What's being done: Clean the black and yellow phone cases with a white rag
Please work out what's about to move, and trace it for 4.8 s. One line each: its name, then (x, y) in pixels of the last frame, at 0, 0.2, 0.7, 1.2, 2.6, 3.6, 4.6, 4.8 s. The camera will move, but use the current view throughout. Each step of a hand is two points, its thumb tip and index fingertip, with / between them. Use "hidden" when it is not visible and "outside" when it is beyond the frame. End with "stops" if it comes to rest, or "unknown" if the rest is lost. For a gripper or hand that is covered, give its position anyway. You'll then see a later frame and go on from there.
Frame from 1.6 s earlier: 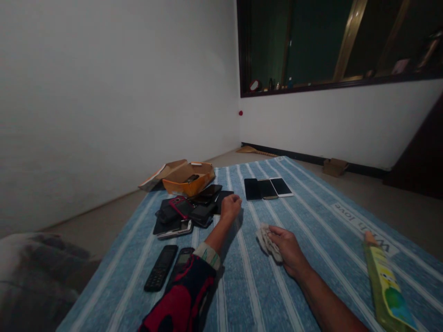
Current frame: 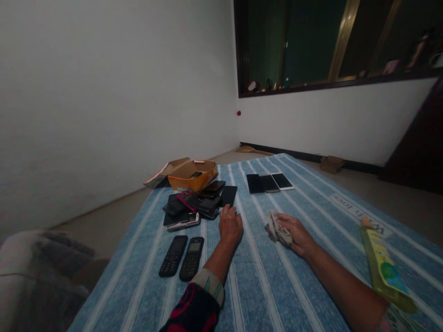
slim black smartphone: (228, 196) (228, 196) (229, 196) (240, 203) (263, 236) (263, 231) stops
white rag: (278, 230) (277, 231) (276, 231) (280, 229) (262, 222) (250, 236) (248, 240) (247, 239)
left hand: (236, 215)/(237, 210) (235, 213)/(234, 207) (236, 207)/(235, 204) (248, 212)/(240, 206) (265, 253)/(261, 233) (258, 255)/(252, 231) (252, 256)/(245, 229) (251, 256)/(243, 228)
right hand: (274, 221)/(270, 218) (273, 222)/(270, 219) (272, 222)/(268, 220) (275, 222)/(271, 217) (265, 227)/(260, 228) (260, 247)/(244, 237) (255, 245)/(247, 235) (253, 244)/(245, 235)

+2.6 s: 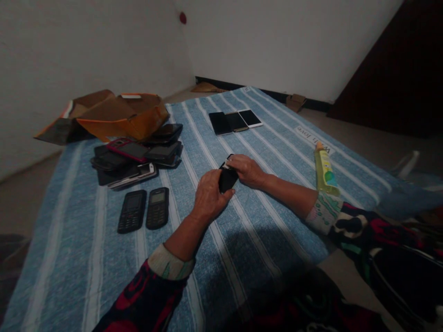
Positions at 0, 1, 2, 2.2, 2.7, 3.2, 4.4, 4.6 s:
white rag: (227, 164) (216, 179) (214, 183) (212, 183) (229, 163) (208, 178) (208, 182) (207, 181)
left hand: (232, 190)/(226, 174) (225, 193)/(217, 174) (220, 195)/(209, 173) (218, 196)/(207, 174) (217, 195)/(204, 175) (216, 194)/(201, 175) (212, 192)/(204, 174) (213, 191)/(205, 175)
right hand: (230, 168)/(225, 170) (227, 186)/(209, 181) (222, 186)/(212, 179) (220, 185)/(210, 179) (232, 166)/(229, 160) (214, 182)/(206, 176) stops

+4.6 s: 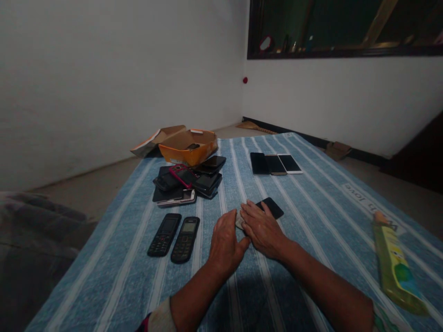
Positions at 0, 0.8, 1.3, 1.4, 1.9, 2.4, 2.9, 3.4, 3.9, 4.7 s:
slim black smartphone: (262, 216) (261, 217) (261, 218) (261, 217) (259, 218) (261, 218) (258, 217) (260, 217) (260, 218) (282, 224)
white rag: (241, 219) (243, 216) (248, 214) (243, 219) (257, 208) (246, 214) (262, 205) (264, 203) (259, 205) (269, 217)
left hand: (245, 233)/(241, 213) (246, 236)/(240, 212) (246, 236)/(239, 211) (246, 235)/(240, 212) (246, 237)/(238, 211) (246, 236)/(239, 211) (246, 236)/(238, 211) (246, 235)/(238, 211) (246, 235)/(239, 211) (268, 225)/(257, 203)
right hand: (246, 225)/(238, 214) (251, 222)/(242, 213) (254, 219)/(245, 210) (251, 222)/(242, 213) (264, 211)/(257, 204) (254, 217)/(246, 209) (266, 208)/(261, 200) (268, 206)/(264, 199) (265, 209)/(257, 202) (270, 208)/(266, 201)

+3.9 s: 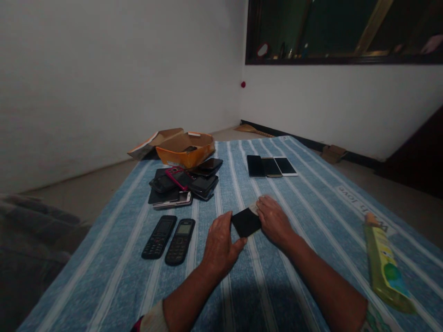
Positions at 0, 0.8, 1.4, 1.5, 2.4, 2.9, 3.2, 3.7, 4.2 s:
slim black smartphone: (253, 219) (270, 224) stops
white rag: (255, 207) (263, 219) (264, 222) (262, 222) (255, 218) (247, 214) (251, 216) stops
yellow spray bottle: (385, 264) (385, 264) (385, 264) (385, 264) (368, 264) (323, 265) (314, 269) (311, 267) (316, 264)
left hand: (241, 237)/(234, 213) (262, 227)/(252, 205) (273, 229)/(260, 209) (270, 228)/(259, 210) (257, 224)/(253, 209) (249, 220)/(247, 207) (250, 224)/(251, 211) (252, 226)/(254, 213) (250, 225)/(251, 211)
right hand: (260, 211)/(252, 205) (263, 210)/(259, 203) (264, 215)/(258, 209) (269, 213)/(263, 207) (326, 208)/(329, 189) (285, 218)/(279, 196) (275, 226)/(264, 205) (274, 222)/(263, 206) (278, 216)/(269, 200)

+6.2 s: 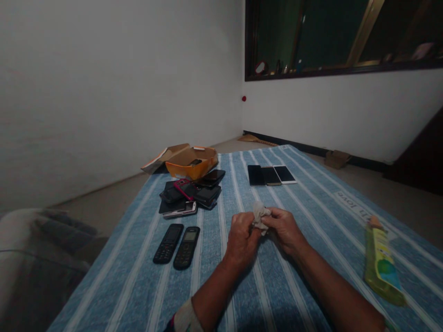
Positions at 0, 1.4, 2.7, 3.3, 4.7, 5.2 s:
white rag: (261, 219) (250, 222) (249, 217) (243, 219) (247, 227) (246, 221)
left hand: (259, 228)/(264, 221) (242, 245)/(240, 223) (243, 247)/(238, 219) stops
right hand: (260, 220)/(259, 216) (248, 235)/(244, 241) (249, 227)/(242, 228) (241, 235)/(236, 237) (248, 236)/(241, 238) (249, 227)/(242, 225)

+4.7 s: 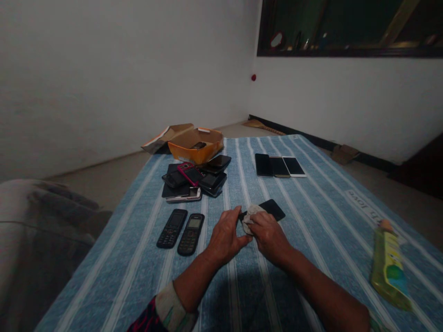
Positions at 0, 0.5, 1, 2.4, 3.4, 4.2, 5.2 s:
white rag: (252, 218) (251, 212) (260, 207) (268, 200) (275, 213) (259, 223) (249, 210)
right hand: (252, 227)/(245, 228) (254, 218)/(246, 215) (258, 213)/(253, 212) (267, 206)/(263, 207) (275, 222)/(267, 218) (251, 240)/(247, 238) (245, 224)/(239, 220)

